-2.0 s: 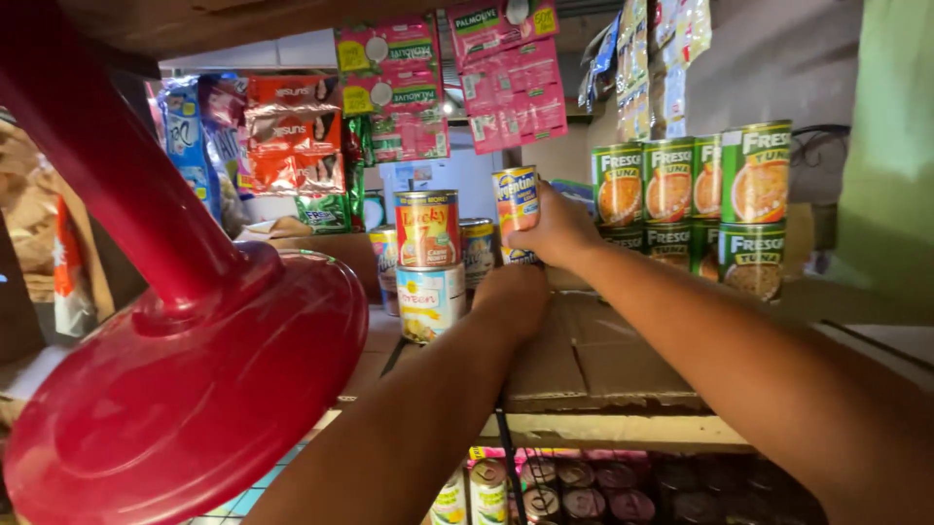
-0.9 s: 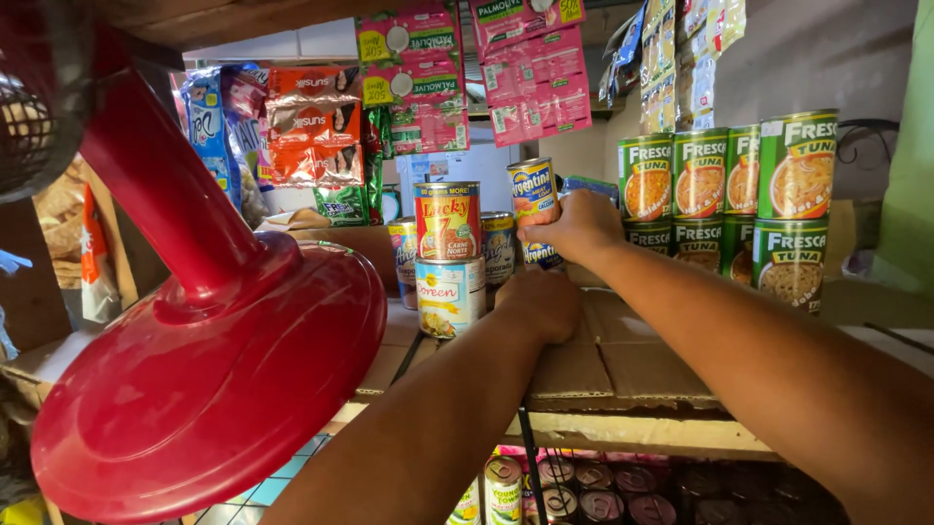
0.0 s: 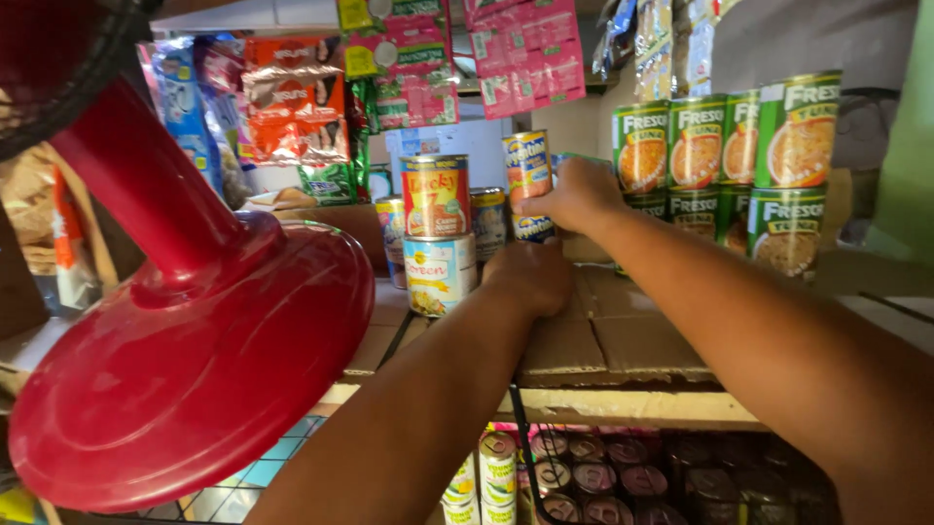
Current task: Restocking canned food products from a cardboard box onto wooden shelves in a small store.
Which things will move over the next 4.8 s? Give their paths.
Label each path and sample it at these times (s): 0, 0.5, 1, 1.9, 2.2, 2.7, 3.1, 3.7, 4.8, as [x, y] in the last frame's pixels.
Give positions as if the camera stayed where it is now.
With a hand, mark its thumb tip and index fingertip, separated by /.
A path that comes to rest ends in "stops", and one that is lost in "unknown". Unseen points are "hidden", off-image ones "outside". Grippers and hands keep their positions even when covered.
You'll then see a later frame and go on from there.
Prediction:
yellow Argentina meat loaf can: [528, 171] [556, 130] stops
left hand: [560, 274]/[551, 265] [588, 260]/[576, 244] outside outside outside outside outside outside outside
right hand: [519, 214]/[551, 194] [573, 215]/[596, 195] outside outside outside outside outside outside outside

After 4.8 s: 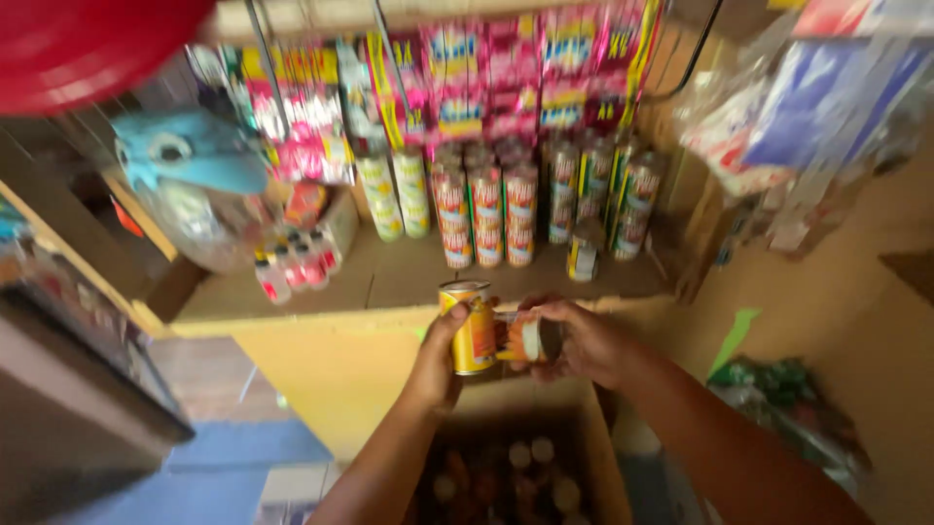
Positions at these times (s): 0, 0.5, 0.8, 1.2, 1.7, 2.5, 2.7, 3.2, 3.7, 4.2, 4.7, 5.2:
yellow Argentina meat loaf can: [468, 327] outside outside outside outside outside outside outside outside outside outside outside
orange Argentina tocino can: [525, 338] [510, 105] outside outside outside outside outside outside outside outside outside outside
left hand: [459, 308]/[491, 299] outside outside outside outside outside outside outside outside outside outside outside
right hand: [547, 308]/[523, 314] [520, 68]/[505, 10] outside outside outside outside outside outside outside outside outside outside

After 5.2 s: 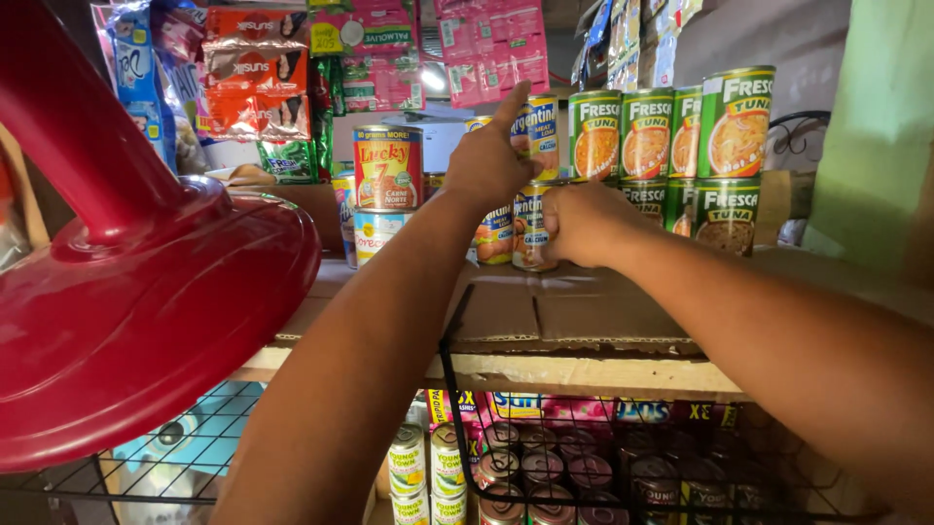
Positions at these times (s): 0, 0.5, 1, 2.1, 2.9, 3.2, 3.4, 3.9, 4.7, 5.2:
left hand: [538, 170]/[521, 78] [531, 150]/[529, 87] [534, 144]/[533, 97] [533, 166]/[518, 120] outside outside outside outside outside outside
right hand: [538, 259]/[558, 231] [532, 258]/[524, 228] [545, 251]/[548, 235] [573, 151]/[572, 146] outside outside outside outside outside outside

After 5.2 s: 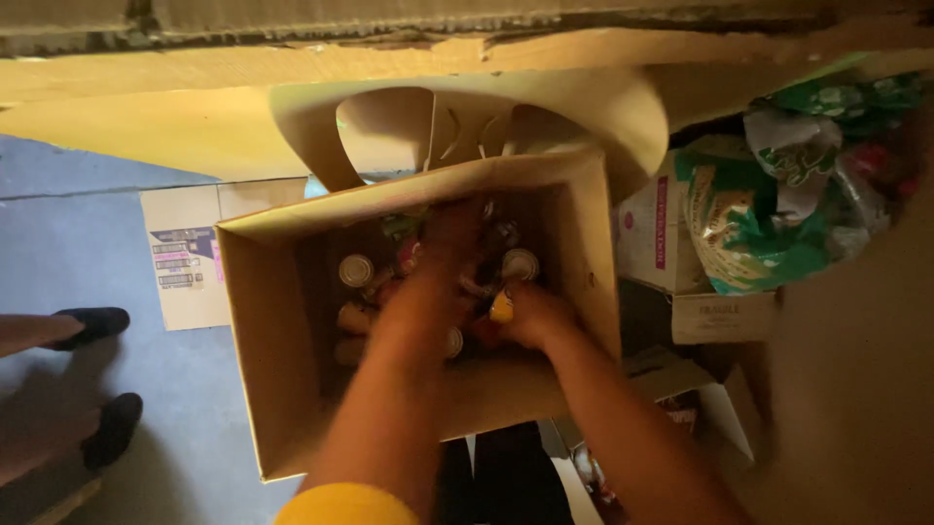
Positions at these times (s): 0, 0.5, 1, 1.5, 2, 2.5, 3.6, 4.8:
yellow Argentina meat loaf can: hidden [445, 375] [438, 417] [439, 410] [336, 85] [349, 13] [391, 34] hidden
yellow Argentina meat loaf can: [504, 306] [524, 333] [528, 384] [525, 361] [526, 24] [507, 22] outside hidden
red-labelled food can: hidden [445, 324] [437, 357] hidden hidden hidden hidden hidden
left hand: [501, 226]/[498, 230] [437, 345]/[429, 297] [452, 381]/[437, 323] [442, 392]/[420, 353] [370, 51]/outside [409, 102]/outside [421, 121]/[367, 35] unknown
right hand: [500, 337]/[505, 295] [508, 325]/[507, 312] [522, 375]/[507, 354] [519, 356]/[520, 318] [500, 64]/outside [479, 102]/outside [508, 41]/outside unknown

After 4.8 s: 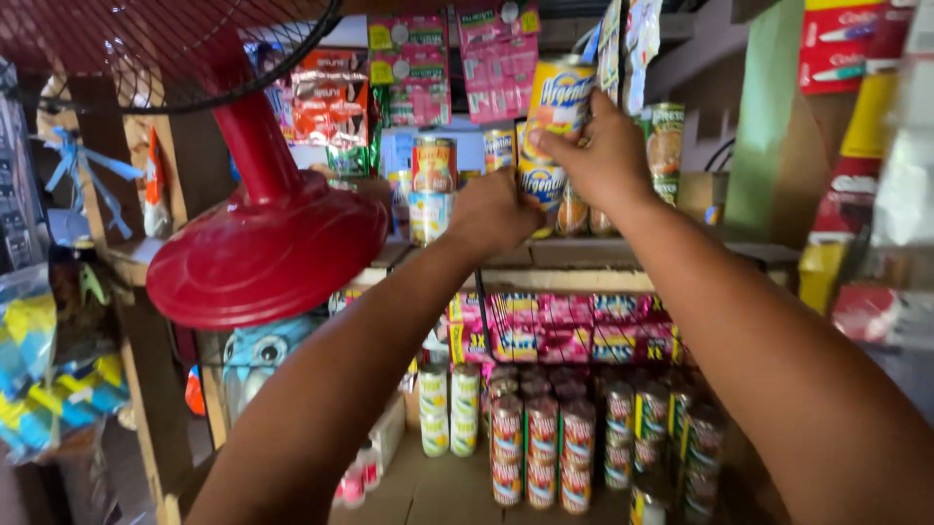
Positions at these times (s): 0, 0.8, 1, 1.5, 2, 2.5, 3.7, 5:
yellow Argentina meat loaf can: [541, 198] [521, 203] [521, 209] [520, 198] [531, 164] stops
yellow Argentina meat loaf can: [559, 109] [513, 135] [512, 143] [513, 134] hidden hidden hidden hidden
left hand: [549, 219]/[519, 196] [522, 218]/[503, 204] [521, 222]/[501, 207] [528, 212]/[504, 201] [490, 240]/[486, 237] outside outside outside
right hand: [533, 136]/[558, 107] [501, 164]/[520, 153] [501, 169]/[522, 152] [506, 166]/[529, 144] [577, 230]/[589, 204] outside outside outside

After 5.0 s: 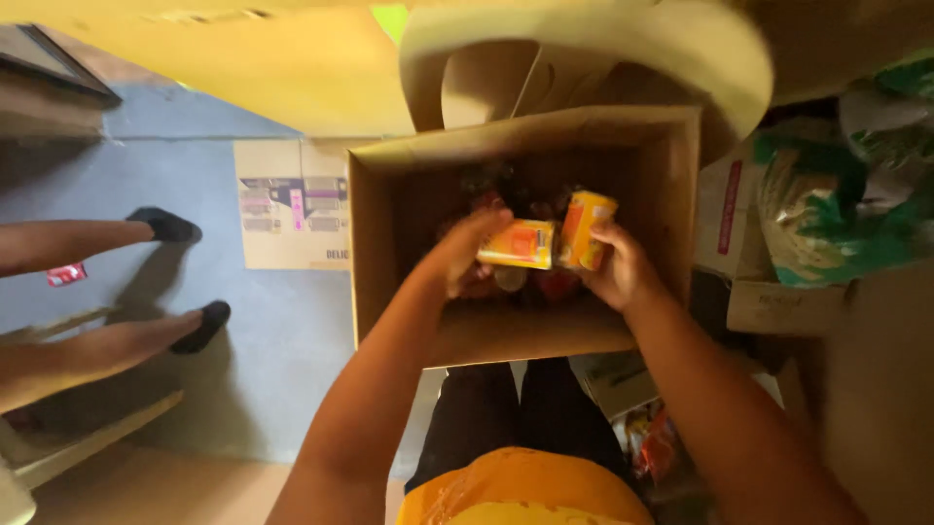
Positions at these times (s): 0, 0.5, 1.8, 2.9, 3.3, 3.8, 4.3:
left hand: [500, 214]/[508, 235] [527, 275]/[536, 203] unknown
right hand: [597, 230]/[572, 212] [624, 223]/[588, 189] unknown

